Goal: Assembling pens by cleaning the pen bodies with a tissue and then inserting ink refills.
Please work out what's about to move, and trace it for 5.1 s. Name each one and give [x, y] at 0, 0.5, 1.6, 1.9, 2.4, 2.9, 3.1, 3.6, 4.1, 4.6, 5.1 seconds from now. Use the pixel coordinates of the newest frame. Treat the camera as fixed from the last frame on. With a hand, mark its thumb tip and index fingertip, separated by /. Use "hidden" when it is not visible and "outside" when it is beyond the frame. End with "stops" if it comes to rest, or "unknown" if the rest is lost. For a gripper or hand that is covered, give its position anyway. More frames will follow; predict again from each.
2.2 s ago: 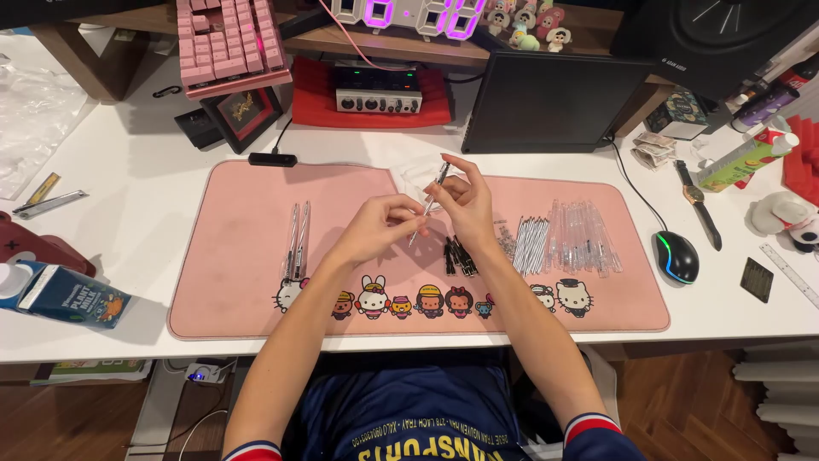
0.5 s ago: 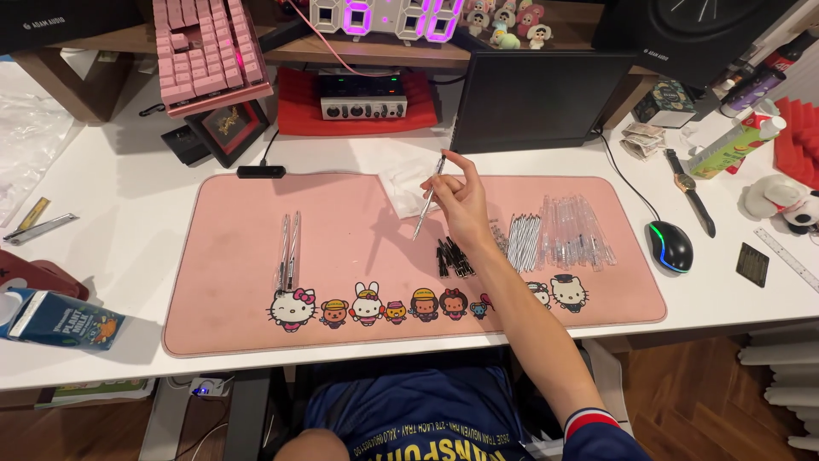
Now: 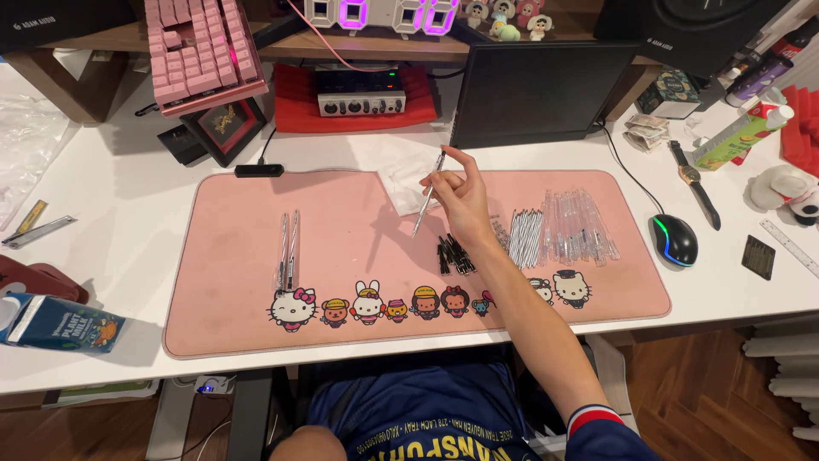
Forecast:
assembled clear pen with black clicker: [429, 193] [424, 198] [417, 200] [416, 201] [416, 204] [426, 184] [421, 171] [388, 166] [423, 195] [413, 167] [386, 177]
right hand: [434, 175]/[445, 148] [431, 177]/[440, 154] [422, 187]/[436, 157] [419, 191]/[436, 156] [419, 192]/[432, 157] [430, 180]/[444, 148] [448, 167]/[447, 161] [404, 200]/[402, 193] [444, 173]/[435, 178] [449, 171]/[442, 174] [396, 222]/[397, 227]

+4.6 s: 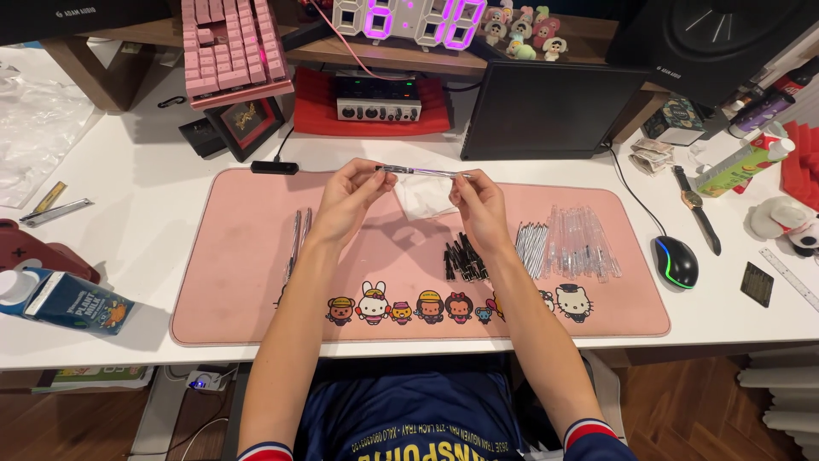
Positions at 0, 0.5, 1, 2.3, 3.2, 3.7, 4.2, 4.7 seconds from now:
assembled clear pen with black clicker: [424, 172] [397, 179] [293, 207] hidden [285, 243] stops
clear empty pen barrel: hidden hidden hidden hidden hidden [614, 249] [652, 197] [469, 142]
left hand: [383, 174]/[385, 165] [404, 182]/[404, 172] [303, 207]/[296, 189] [322, 230]/[329, 226] [419, 234]/[416, 238] [419, 234]/[413, 241] [421, 232]/[415, 236] [415, 207]/[414, 201]
right hand: [458, 178]/[451, 180] [404, 224]/[405, 229] [430, 201]/[416, 209] [454, 219]/[448, 223] [621, 253]/[623, 248] [615, 257]/[617, 256] [634, 224]/[647, 231] [454, 171]/[457, 164]

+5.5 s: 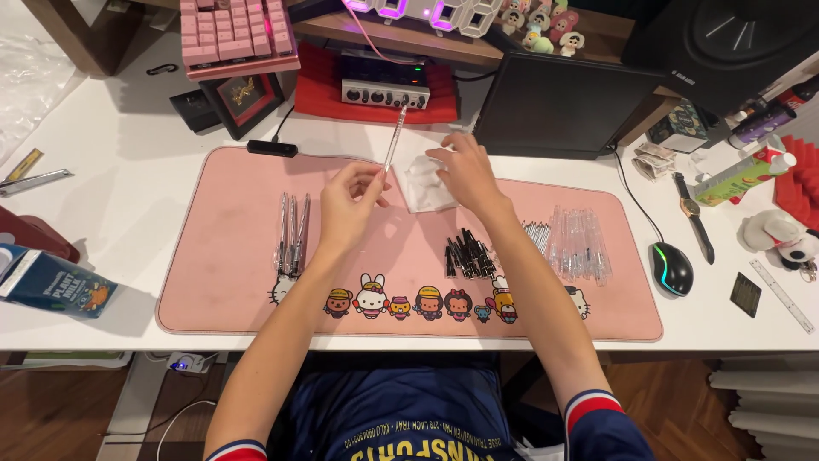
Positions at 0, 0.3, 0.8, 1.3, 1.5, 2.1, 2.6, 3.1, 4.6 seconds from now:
clear empty pen barrel: [393, 146] [392, 145] [420, 171] [425, 174] [428, 175] [442, 172] [442, 169] [442, 177] [435, 184]
left hand: [384, 176]/[383, 172] [384, 175]/[384, 172] [411, 196]/[412, 191] [414, 198]/[415, 193] [418, 201]/[420, 193] [422, 208]/[415, 191] [417, 203]/[415, 197] [416, 205]/[413, 197] [413, 207]/[411, 202]
right hand: [441, 172]/[429, 155] [442, 156]/[443, 156] [431, 168]/[435, 161] [421, 188]/[417, 176] [418, 185]/[411, 180] [439, 180]/[428, 171] [428, 184]/[418, 177] [446, 175]/[435, 169] [446, 171]/[436, 172]

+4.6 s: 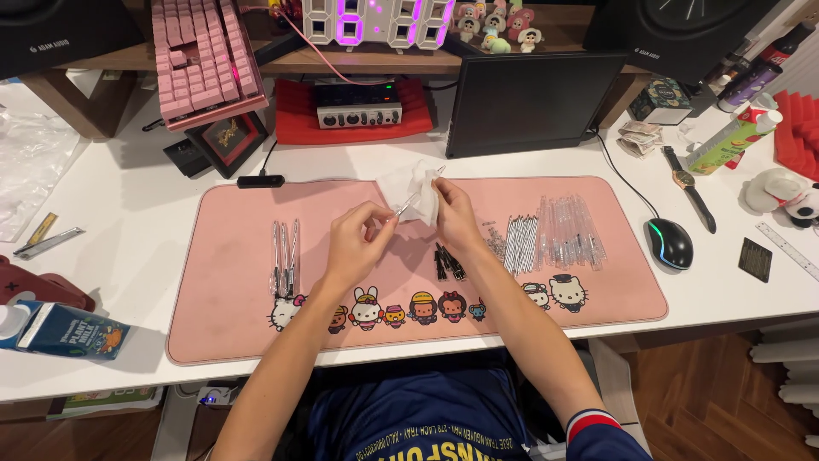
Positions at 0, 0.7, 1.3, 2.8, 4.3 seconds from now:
clear empty pen barrel: [416, 195] [420, 191] [427, 198] [413, 184] [366, 206]
white tissue: [421, 193] [419, 194] [457, 180] [412, 220] [408, 248]
left hand: [395, 220]/[392, 215] [398, 219]/[395, 216] [402, 223]/[400, 219] [385, 208]/[392, 214] [357, 191]/[374, 197]
right hand: [427, 181]/[418, 183] [426, 183]/[417, 184] [460, 173]/[454, 167] [408, 203]/[398, 208] [398, 245]/[385, 245]

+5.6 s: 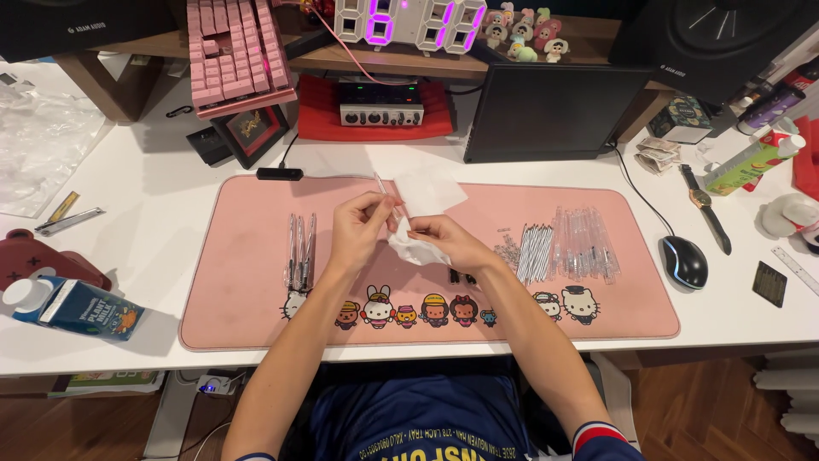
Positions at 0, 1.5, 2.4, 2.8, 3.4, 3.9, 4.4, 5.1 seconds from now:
clear empty pen barrel: [389, 205] [362, 202] [420, 203] [392, 200] [390, 205] [388, 206] [388, 206] [395, 213]
white tissue: [416, 246] [429, 191] [423, 190] stops
small metal pen spring: hidden hidden hidden hidden hidden hidden [506, 229] [466, 186]
left hand: [391, 198]/[400, 203] [351, 179]/[367, 186] [408, 217]/[409, 202] [386, 196]/[388, 188] [385, 193]/[393, 189] [381, 189]/[387, 184] [380, 189]/[388, 186] [386, 194]/[395, 191]
right hand: [406, 233]/[402, 240] [428, 186]/[443, 177] [440, 184]/[437, 186] [420, 218]/[421, 220] [404, 247]/[406, 242] [508, 220]/[508, 215] [504, 229]/[504, 227] [476, 189]/[477, 176]

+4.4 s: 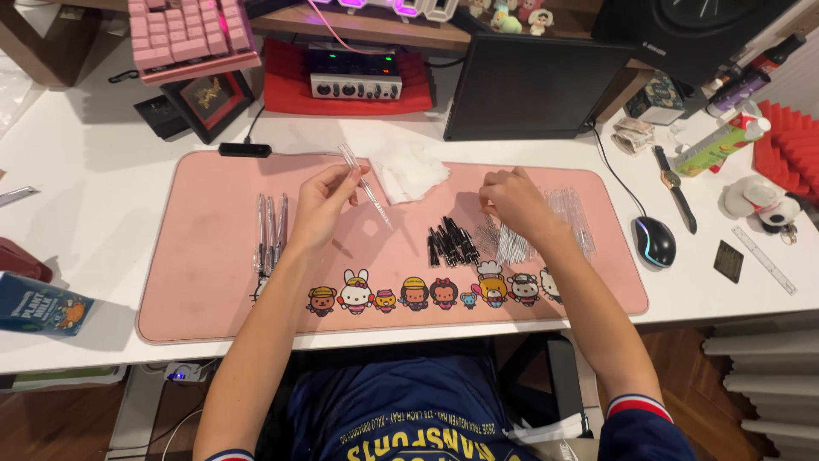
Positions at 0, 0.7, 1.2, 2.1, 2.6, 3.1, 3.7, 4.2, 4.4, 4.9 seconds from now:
clear empty pen barrel: [366, 187] [374, 195] [374, 205] [386, 221] [389, 221] [387, 222] [389, 225] [400, 208] stops
small metal pen spring: [486, 210] [448, 166] [419, 183] [419, 191] [414, 192] [410, 195] hidden hidden hidden hidden
left hand: [358, 169]/[366, 165] [364, 174]/[374, 171] [377, 189]/[391, 185] [395, 214]/[406, 205] [395, 217]/[406, 208] [393, 216]/[405, 209] [394, 217]/[403, 204] [395, 217]/[408, 206] [396, 218]/[406, 208] [402, 218]/[406, 217]
right hand: [484, 211]/[485, 208] [458, 169]/[460, 156] [432, 170]/[431, 169] [430, 175]/[426, 179] [417, 184]/[417, 190] [415, 186]/[410, 192] [411, 193]/[404, 182] [426, 183]/[424, 173] [429, 180]/[427, 170] [434, 180]/[432, 165]

